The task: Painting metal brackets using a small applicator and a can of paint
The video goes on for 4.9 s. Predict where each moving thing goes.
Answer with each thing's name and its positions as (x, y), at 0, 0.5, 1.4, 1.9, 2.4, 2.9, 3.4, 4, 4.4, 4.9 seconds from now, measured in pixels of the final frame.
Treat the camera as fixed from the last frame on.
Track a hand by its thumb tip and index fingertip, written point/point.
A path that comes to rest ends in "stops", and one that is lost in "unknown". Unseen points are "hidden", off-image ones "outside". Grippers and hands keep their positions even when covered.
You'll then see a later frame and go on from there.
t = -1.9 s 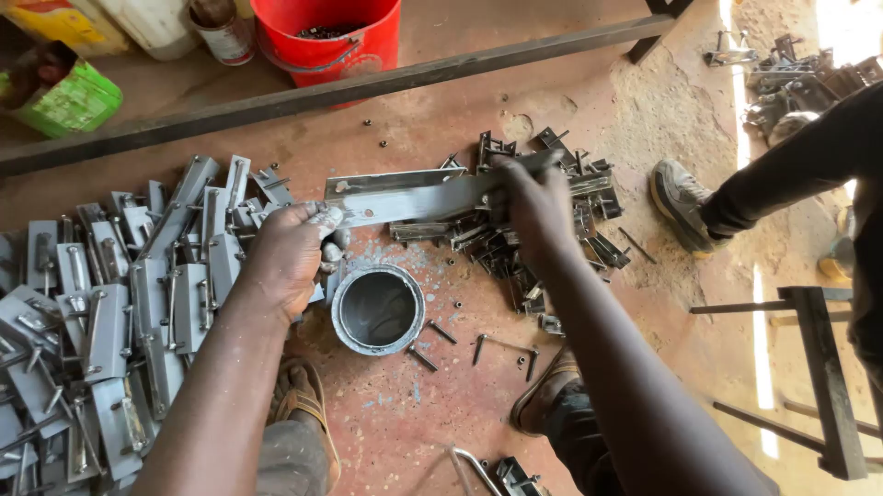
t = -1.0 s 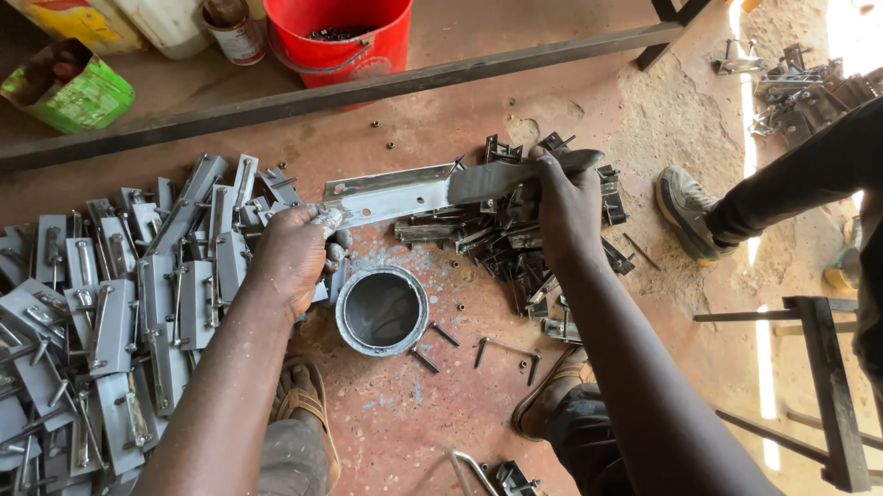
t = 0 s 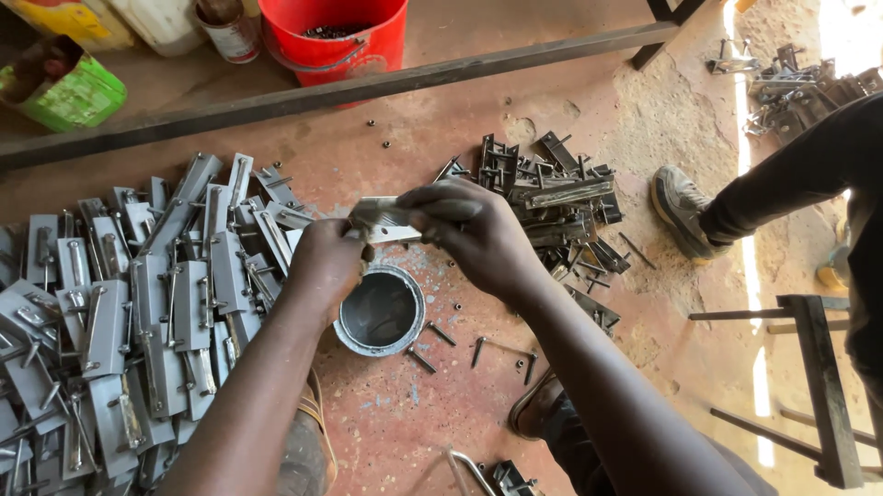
paint brush: (407, 211) (440, 182) (496, 139) (491, 143) (473, 190) (415, 239) (462, 199) (476, 178) (519, 159) (491, 158)
grey metal angle bracket: (392, 225) (392, 212) (378, 180) (388, 186) (384, 192) (409, 207) (395, 208) (420, 212) (398, 196) (389, 197)
left hand: (357, 237)/(372, 238) (358, 233)/(362, 236) (341, 219)/(332, 221) (350, 223)/(337, 223) (350, 219)/(350, 228) (397, 216)/(394, 239) (369, 226)/(382, 238) (387, 224)/(380, 247) (360, 222)/(355, 240) (354, 219)/(348, 235)
right hand: (408, 223)/(405, 221) (455, 180)/(452, 171) (512, 145)/(506, 136) (526, 143)/(511, 135) (442, 191)/(451, 184) (407, 230)/(429, 233) (444, 205)/(455, 196) (484, 164)/(483, 167) (526, 150)/(524, 158) (521, 144)/(510, 149)

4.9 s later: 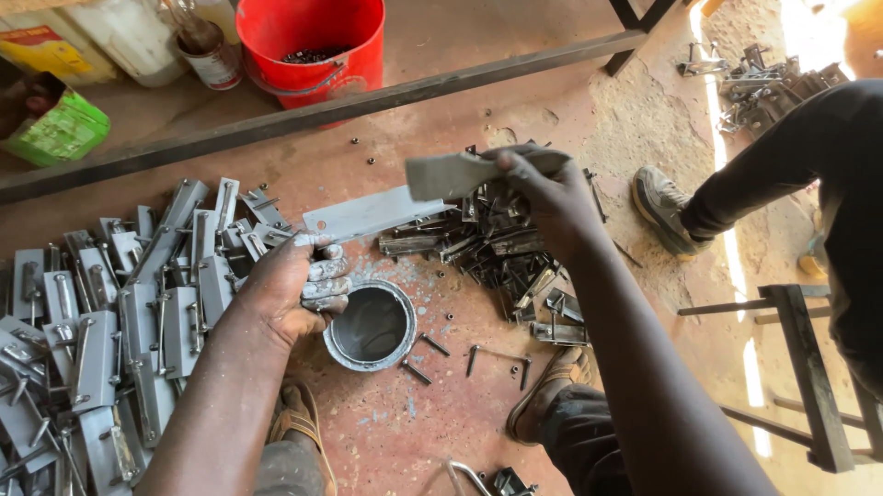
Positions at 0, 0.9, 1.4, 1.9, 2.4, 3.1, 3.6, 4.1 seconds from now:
paint brush: (469, 172) (476, 186) (445, 183) (447, 209) (443, 205) (408, 200) (444, 204) (395, 265)
grey metal angle bracket: (373, 215) (383, 211) (384, 212) (380, 203) (392, 212) (408, 224) (368, 217) (392, 227)
left hand: (339, 239)/(334, 254) (358, 224)/(350, 220) (355, 205)/(371, 236) (339, 215)/(353, 242) (362, 221)/(376, 246) (362, 231)/(365, 257) (331, 230)/(346, 253) (367, 241)/(388, 259)
right hand: (496, 157)/(487, 162) (504, 146)/(505, 170) (473, 155)/(463, 169) (455, 175)/(450, 188) (456, 166)/(452, 186) (426, 181)/(424, 179) (430, 215)/(430, 200) (375, 262)/(390, 256)

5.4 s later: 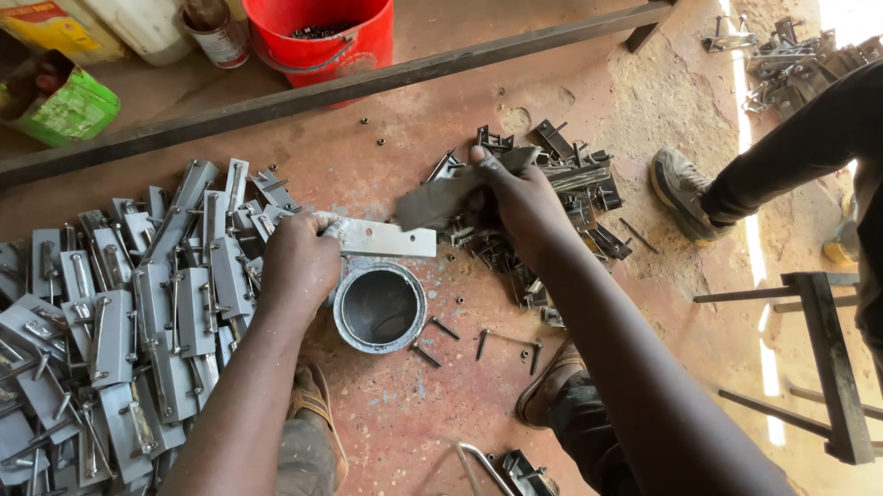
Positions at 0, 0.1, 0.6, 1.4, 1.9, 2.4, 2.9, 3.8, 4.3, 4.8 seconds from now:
paint brush: (455, 193) (429, 200) (427, 190) (496, 239) (434, 336) (465, 358) (566, 235) (476, 232) (451, 234) (441, 250)
grey metal angle bracket: (384, 240) (392, 240) (364, 215) (371, 192) (379, 192) (383, 194) (405, 227) (399, 236) (400, 236) (408, 289)
two bolts joined by a rod: (432, 340) (432, 340) (432, 340) (432, 340) (431, 327) (457, 313) (493, 204) (401, 235) (403, 247) (398, 305)
left hand: (338, 237)/(343, 226) (342, 233)/(347, 220) (313, 211)/(321, 209) (334, 220)/(331, 211) (342, 218)/(347, 214) (346, 224)/(351, 215) (356, 214)/(366, 212) (351, 221)/(358, 215) (366, 220)/(377, 219) (411, 250)/(407, 265)
right hand: (472, 151)/(473, 180) (440, 167)/(448, 188) (438, 169)/(450, 164) (475, 222)/(474, 219) (410, 338)/(423, 340) (450, 326)/(455, 324) (551, 176)/(539, 190) (448, 227)/(441, 211) (426, 245)/(437, 228) (427, 254)/(426, 247)

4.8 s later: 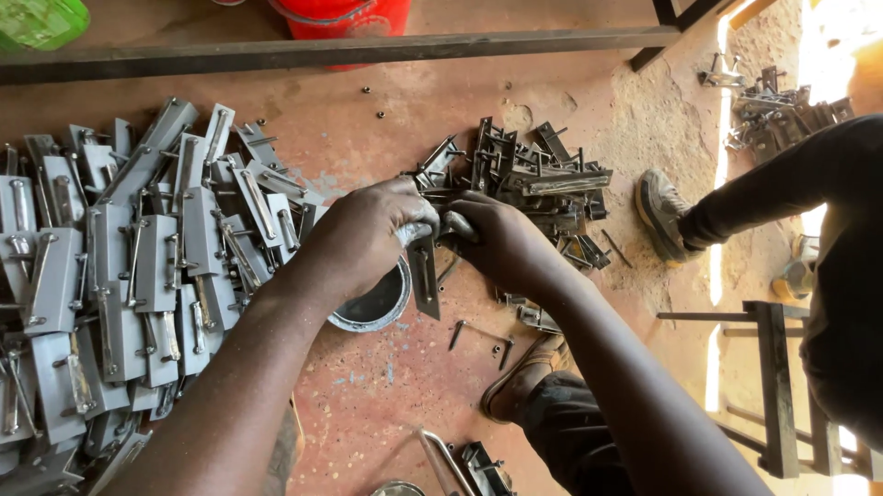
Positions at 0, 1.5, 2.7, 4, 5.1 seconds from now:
paint brush: (459, 227) (403, 266) (419, 259) (419, 232) (449, 220)
grey metal angle bracket: (422, 262) (318, 257) (316, 283) (330, 253) (312, 131)
two bolts joined by a rod: (426, 273) hidden hidden hidden (347, 125)
left hand: (435, 221)/(428, 235) (295, 257)/(269, 254) (299, 271)/(264, 265) (315, 256)/(256, 232) (355, 185)/(273, 96)
right hand: (445, 229)/(443, 221) (387, 265)/(390, 253) (437, 252)/(439, 255) (441, 237)/(435, 229) (485, 200)/(487, 214)

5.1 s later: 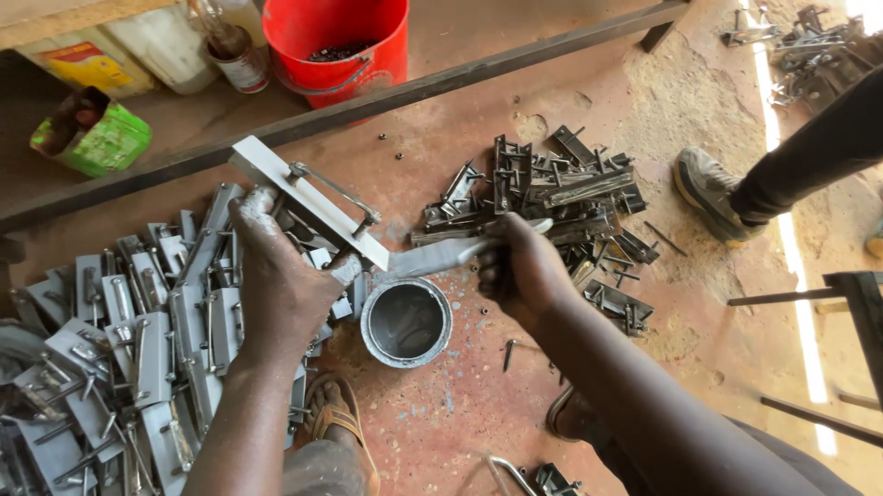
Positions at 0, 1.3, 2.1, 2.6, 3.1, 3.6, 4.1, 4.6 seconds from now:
paint brush: (455, 252) (405, 288) (429, 274) (476, 231) (549, 314) (566, 353) (517, 221) (565, 275)
grey metal angle bracket: (310, 204) (314, 249) (316, 254) (323, 256) (346, 234) (376, 217) (381, 219) (424, 234)
two bolts joined by a rod: (335, 194) (310, 225) (311, 230) (316, 230) (363, 215) (395, 209) hidden hidden
two bolts joined by a rod: (521, 350) (521, 350) (521, 350) (521, 350) (521, 350) (515, 345) (474, 231) (494, 238)
left hand: (358, 241)/(271, 183) (323, 277)/(260, 245) (310, 281)/(260, 244) (317, 274)/(267, 255) (388, 259)/(311, 214) (404, 264)/(351, 194) (373, 205)/(390, 242) (407, 210)/(429, 253)
right hand: (485, 227)/(491, 240) (393, 290)/(411, 278) (429, 269)/(437, 268) (471, 206)/(474, 205) (515, 314)/(522, 315) (521, 337)/(521, 338) (512, 229)/(513, 221) (531, 223)/(517, 205)

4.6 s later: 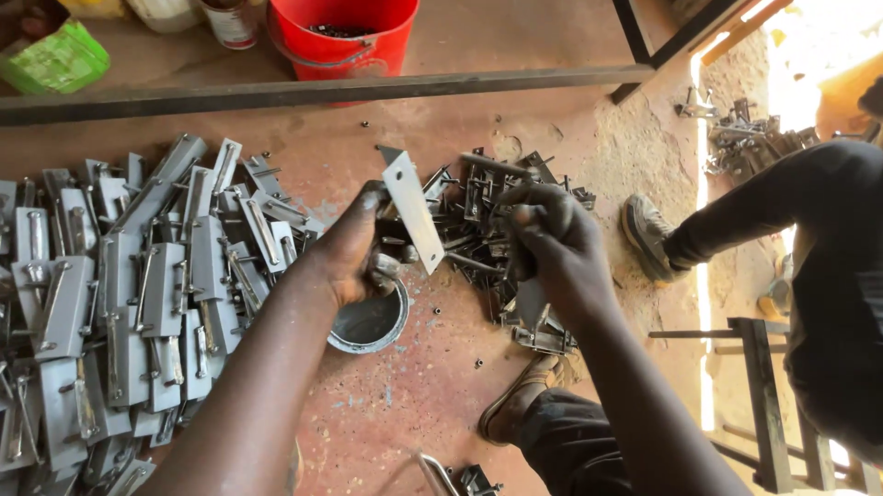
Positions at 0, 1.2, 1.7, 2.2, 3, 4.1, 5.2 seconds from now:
paint brush: (538, 269) (503, 245) (475, 235) (484, 238) (538, 282) (491, 169) (476, 205)
grey metal angle bracket: (411, 211) (426, 218) (425, 218) (432, 222) (445, 267) (408, 231) (331, 186)
two bolts joined by a rod: (494, 214) (467, 221) (464, 219) (475, 222) hidden (482, 226) (355, 186)
left hand: (399, 184)/(413, 230) (416, 187)/(425, 234) (423, 196)/(440, 241) (422, 206)/(458, 249) (435, 294)/(438, 254) (416, 239)/(397, 255) (343, 188)/(325, 214)
right hand: (517, 216)/(506, 198) (461, 218)/(467, 198) (429, 259)/(454, 200) (439, 268)/(457, 204) (475, 278)/(461, 258) (544, 159)/(506, 158) (491, 199)/(479, 194)

